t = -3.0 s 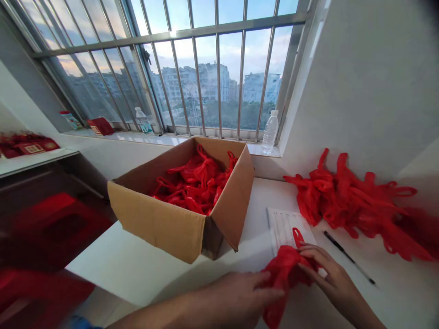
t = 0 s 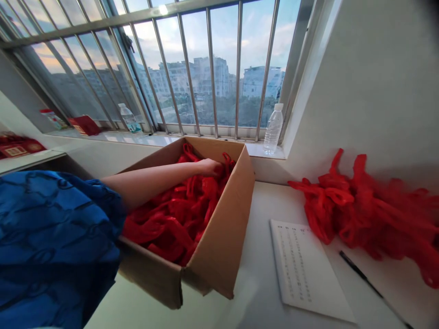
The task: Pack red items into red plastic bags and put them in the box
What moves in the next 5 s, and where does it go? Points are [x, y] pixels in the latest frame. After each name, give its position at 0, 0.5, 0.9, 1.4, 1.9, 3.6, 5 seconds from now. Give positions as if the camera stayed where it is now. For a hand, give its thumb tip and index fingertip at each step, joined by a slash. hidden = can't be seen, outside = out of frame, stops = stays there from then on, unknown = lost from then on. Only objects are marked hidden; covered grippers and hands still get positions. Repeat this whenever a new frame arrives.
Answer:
knotted red plastic bag: [328, 196] [328, 196] [328, 196] [328, 196] [335, 197] [302, 254] [307, 262]
left hand: [216, 174]/[220, 168] [214, 165]/[212, 159] [222, 140]/[225, 124] outside [300, 295]/[299, 297] unknown

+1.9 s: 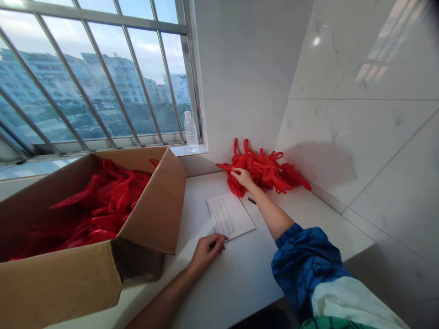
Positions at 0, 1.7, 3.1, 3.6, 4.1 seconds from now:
knotted red plastic bag: [237, 173] [223, 214] [228, 217] [232, 214] [227, 213]
right hand: [232, 173]/[232, 170] [239, 202]/[238, 197] [233, 210]/[228, 207] [239, 199]/[236, 201] [243, 201]/[241, 204]

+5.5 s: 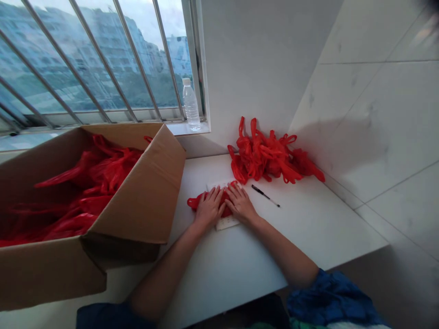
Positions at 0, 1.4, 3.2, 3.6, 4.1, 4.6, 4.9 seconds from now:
knotted red plastic bag: [219, 204] [188, 227] hidden hidden hidden hidden hidden
knotted red plastic bag: [248, 146] [248, 146] [248, 146] [247, 141] [222, 181] [216, 204] [220, 203]
left hand: [225, 203]/[226, 189] [171, 193]/[180, 187] [179, 266]/[197, 255] [218, 273]/[225, 273] [199, 183]/[205, 177] unknown
right hand: [227, 200]/[225, 187] [245, 190]/[239, 190] [237, 151]/[241, 143] [252, 141]/[251, 140] [240, 172]/[237, 164] [239, 198]/[243, 199] [230, 197]/[229, 196]

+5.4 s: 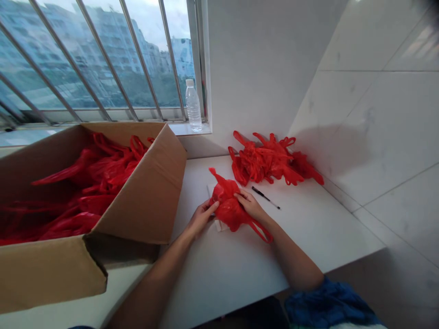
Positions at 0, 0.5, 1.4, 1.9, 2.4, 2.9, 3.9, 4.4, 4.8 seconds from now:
knotted red plastic bag: [230, 205] [217, 193] [226, 201] [226, 204] [220, 216] [227, 208] [226, 201] [230, 205] [228, 206]
left hand: [218, 202]/[222, 201] [213, 202]/[210, 191] [210, 200]/[210, 204] [213, 207]/[213, 199] [216, 201]/[215, 207] [212, 199]/[210, 191] [211, 205]/[211, 208] [227, 200]/[226, 186] [225, 201]/[223, 188]
right hand: [235, 194]/[232, 195] [234, 202]/[227, 195] [237, 199]/[242, 197] [240, 201]/[238, 193] [233, 197]/[236, 198] [241, 191]/[241, 182] [239, 206]/[243, 208] [228, 193]/[229, 181] [224, 196]/[226, 184]

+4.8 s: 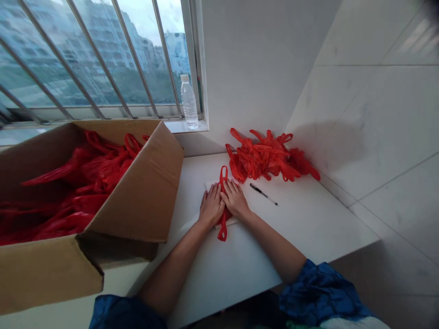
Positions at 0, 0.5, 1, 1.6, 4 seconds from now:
knotted red plastic bag: [224, 203] [225, 203] [225, 203] [226, 202] outside
left hand: [223, 199]/[221, 186] [222, 199]/[221, 186] [223, 199]/[221, 186] [217, 189]/[215, 181] outside

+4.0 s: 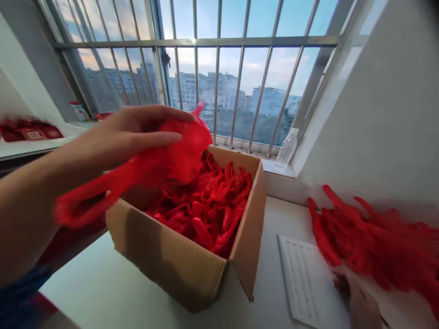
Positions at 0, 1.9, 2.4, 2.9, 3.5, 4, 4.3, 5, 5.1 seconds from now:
knotted red plastic bag: [327, 241] [327, 241] [327, 241] [327, 241] [328, 218] [327, 238] [310, 259] [308, 249] [306, 247]
right hand: [343, 273]/[336, 272] [340, 267]/[329, 267] [340, 262]/[326, 262] [355, 249]/[340, 252] [324, 223]/[323, 219] [351, 242]/[341, 234] [351, 252]/[335, 248] [329, 258]/[324, 242] [332, 255]/[322, 244]

